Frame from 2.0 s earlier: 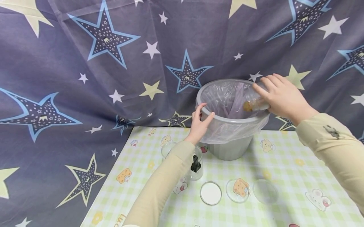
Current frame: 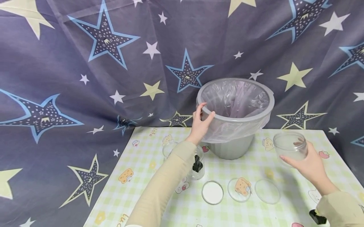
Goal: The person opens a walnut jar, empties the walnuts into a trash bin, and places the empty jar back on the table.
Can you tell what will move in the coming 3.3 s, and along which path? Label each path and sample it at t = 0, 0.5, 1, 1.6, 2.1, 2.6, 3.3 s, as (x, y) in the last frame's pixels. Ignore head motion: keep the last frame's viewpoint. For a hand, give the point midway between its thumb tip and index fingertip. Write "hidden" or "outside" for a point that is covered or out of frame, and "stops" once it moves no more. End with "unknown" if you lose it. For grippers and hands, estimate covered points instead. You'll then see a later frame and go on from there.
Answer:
clear plastic jar: (291, 148) (285, 159) (280, 162) (281, 164) (284, 166) (288, 168) (288, 168)
right hand: (285, 146) (280, 156) (277, 158) (278, 161) (281, 164) (286, 167) (291, 165)

